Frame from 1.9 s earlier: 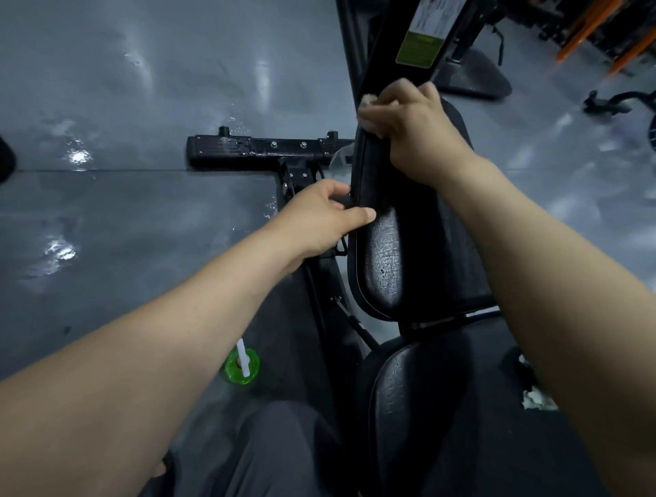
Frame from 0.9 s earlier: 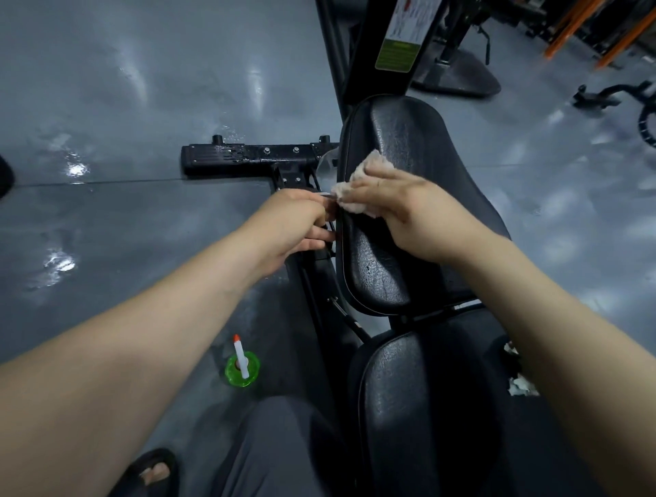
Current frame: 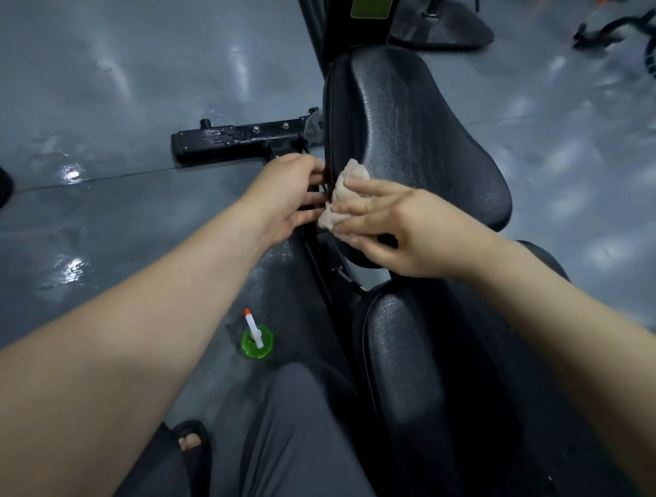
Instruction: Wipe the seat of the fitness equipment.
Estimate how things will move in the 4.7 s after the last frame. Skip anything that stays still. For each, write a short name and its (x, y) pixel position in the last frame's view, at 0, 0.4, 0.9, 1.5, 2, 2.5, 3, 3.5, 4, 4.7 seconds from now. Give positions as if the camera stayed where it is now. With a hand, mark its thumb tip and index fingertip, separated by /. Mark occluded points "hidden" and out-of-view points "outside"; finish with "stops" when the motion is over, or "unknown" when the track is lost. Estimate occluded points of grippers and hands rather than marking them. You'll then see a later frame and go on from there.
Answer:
beige cloth: (343, 195) (365, 226) (365, 229) (369, 212) (378, 177) (399, 173) (431, 176) (450, 189) (406, 250) (485, 216)
left hand: (321, 168)/(328, 165) (336, 169)/(333, 172) (338, 172)/(332, 172) (336, 182)/(334, 171) (334, 179)/(333, 169) (356, 165)/(346, 147) (368, 173)/(345, 146) (369, 175)/(344, 146) (368, 174)/(347, 150) (387, 174)/(389, 149)
right hand: (351, 238)/(336, 230) (375, 256)/(359, 251) (387, 263)/(364, 263) (392, 240)/(359, 231) (390, 205)/(360, 190) (414, 203)/(379, 181) (446, 217)/(412, 181) (450, 211)/(429, 194) (421, 268)/(416, 265) (482, 231)/(479, 228)

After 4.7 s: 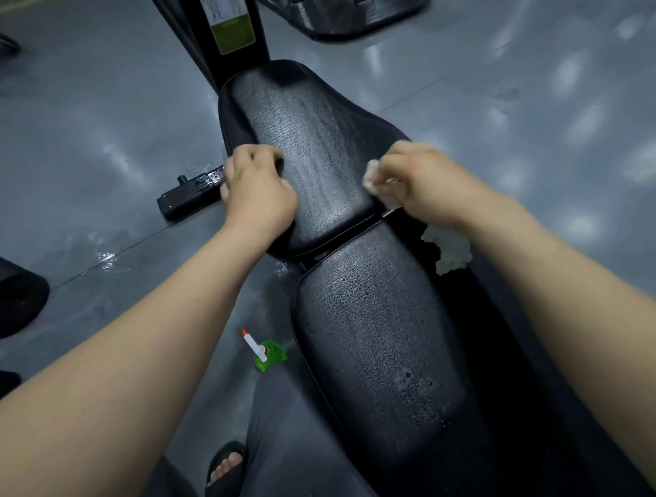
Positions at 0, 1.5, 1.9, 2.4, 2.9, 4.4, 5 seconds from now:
beige cloth: (377, 180) (403, 142) (348, 110) (333, 98) (347, 147) (304, 214) (324, 157)
left hand: (277, 176)/(275, 153) (324, 165)/(321, 156) (324, 163)/(322, 153) (324, 167)/(321, 156) (322, 168)/(317, 158) (242, 194)/(239, 183) (265, 201)/(263, 189)
right hand: (381, 194)/(375, 192) (413, 150)/(412, 146) (356, 116)/(362, 111) (340, 104)/(343, 98) (359, 159)/(340, 128) (336, 236)/(312, 235) (343, 161)/(331, 151)

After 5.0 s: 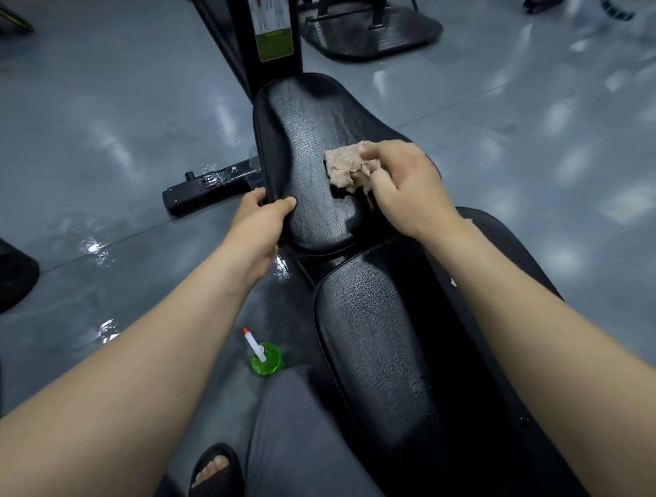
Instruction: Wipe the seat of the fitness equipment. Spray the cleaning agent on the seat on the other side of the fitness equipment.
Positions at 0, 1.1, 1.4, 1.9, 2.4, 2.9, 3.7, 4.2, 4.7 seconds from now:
green spray bottle: (263, 357) (250, 350) (215, 334) (314, 236) (606, 358) (610, 464) (641, 469) outside outside
light blue cloth: (459, 254) (459, 254) (459, 254) (459, 254) (459, 254) (470, 254) (459, 281) (453, 338) (379, 357)
left hand: (294, 202)/(290, 191) (175, 330)/(174, 337) (195, 351)/(178, 333) (322, 250)/(288, 229) (528, 323)/(503, 288) (472, 256)/(464, 244) (469, 272)/(448, 264) (480, 339)/(443, 304) (390, 359)/(406, 349)
right hand: (377, 171)/(364, 161) (243, 341)/(256, 341) (217, 302)/(227, 313) (339, 138)/(340, 171) (646, 250)/(630, 203) (626, 346)/(596, 347) (639, 340)/outside outside (625, 438)/(634, 468)

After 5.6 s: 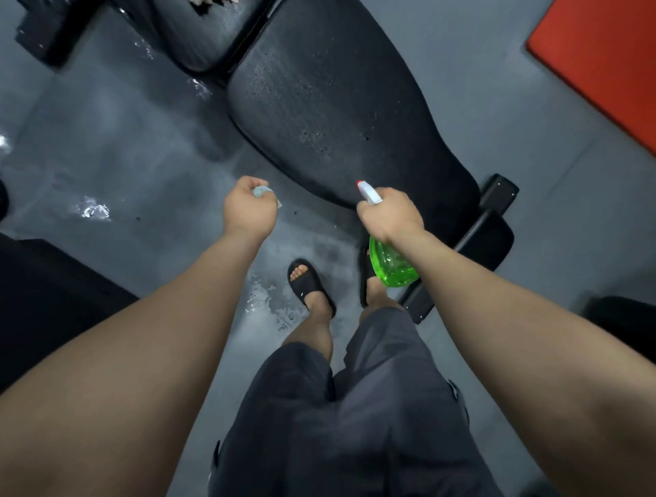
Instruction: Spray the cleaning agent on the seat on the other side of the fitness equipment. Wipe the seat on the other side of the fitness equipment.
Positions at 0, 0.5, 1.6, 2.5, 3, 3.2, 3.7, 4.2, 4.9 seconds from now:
green spray bottle: (392, 254) (412, 253) (452, 302) (464, 331) (449, 313) stops
light blue cloth: (264, 194) (312, 196) (400, 226) (480, 258) (463, 267) (460, 266) (473, 250) (435, 195) (367, 189)
left hand: (263, 196)/(268, 187) (316, 200)/(320, 190) (408, 223)/(412, 219) (497, 260)/(493, 259) (466, 271)/(473, 272) (466, 267)/(471, 267) (491, 252)/(481, 247) (439, 191)/(439, 186) (355, 205)/(355, 187)
right hand: (367, 206)/(371, 216) (411, 203)/(411, 213) (468, 254)/(465, 261) (514, 317)/(509, 325) (472, 319)/(472, 323) (467, 316)/(461, 320) (490, 287)/(489, 279) (449, 199)/(450, 200) (394, 176)/(397, 174)

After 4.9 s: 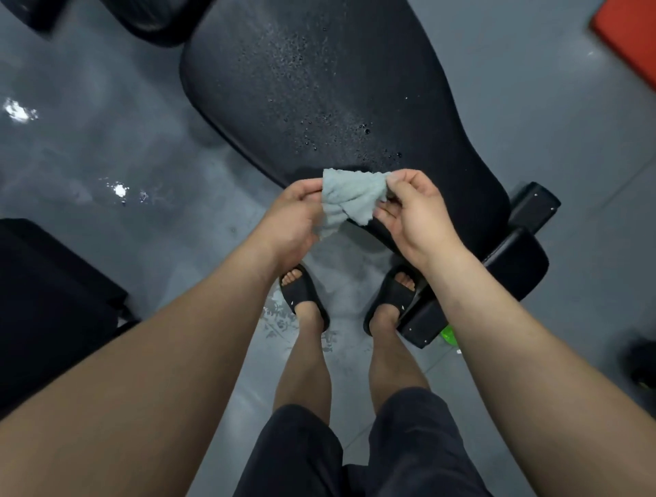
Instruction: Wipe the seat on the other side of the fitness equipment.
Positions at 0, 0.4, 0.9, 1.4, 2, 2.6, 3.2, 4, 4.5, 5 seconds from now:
light blue cloth: (352, 197) (323, 192) (272, 136) (363, 34) outside outside outside outside outside outside
left hand: (332, 218)/(337, 193) (290, 173)/(290, 180) (237, 102)/(240, 96) (278, 46)/(276, 20) (283, 53)/(275, 16) stops
right hand: (387, 182)/(390, 181) (352, 179)/(352, 180) (277, 147)/(282, 149) (364, 14)/(373, 14) outside outside outside outside outside (365, 11)/outside

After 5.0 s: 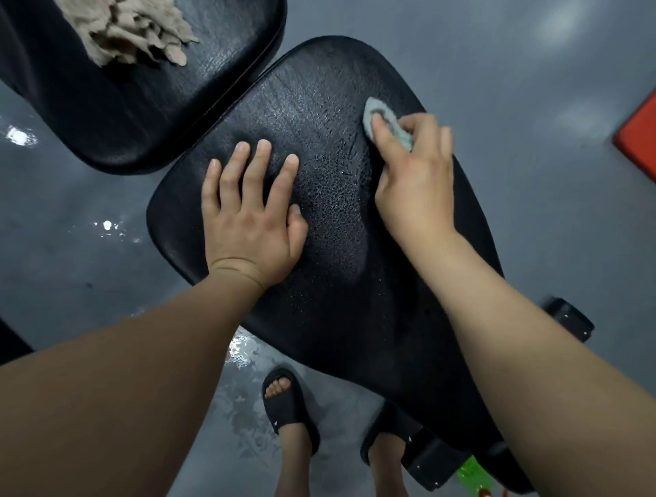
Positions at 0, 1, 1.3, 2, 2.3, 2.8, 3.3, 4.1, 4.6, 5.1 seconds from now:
light blue cloth: (383, 121) (361, 111) (355, 132) (302, 111) (256, 100) (318, 43) (377, 57) (412, 114) (341, 168) (288, 152)
left hand: (289, 201)/(282, 155) (290, 200)/(283, 155) (290, 201)/(281, 154) (292, 202)/(283, 155) (290, 201)/(280, 158) (290, 201)/(281, 158) (290, 201)/(279, 158) (289, 200)/(280, 159) (286, 206)/(275, 168) (252, 245)/(237, 218)
right hand: (399, 159)/(381, 119) (375, 152)/(360, 108) (380, 157)/(366, 118) (316, 118)/(303, 106) (278, 114)/(253, 109) (344, 61)/(321, 37) (390, 82)/(382, 53) (422, 139)/(411, 113) (360, 181)/(337, 161) (309, 165)/(291, 149)

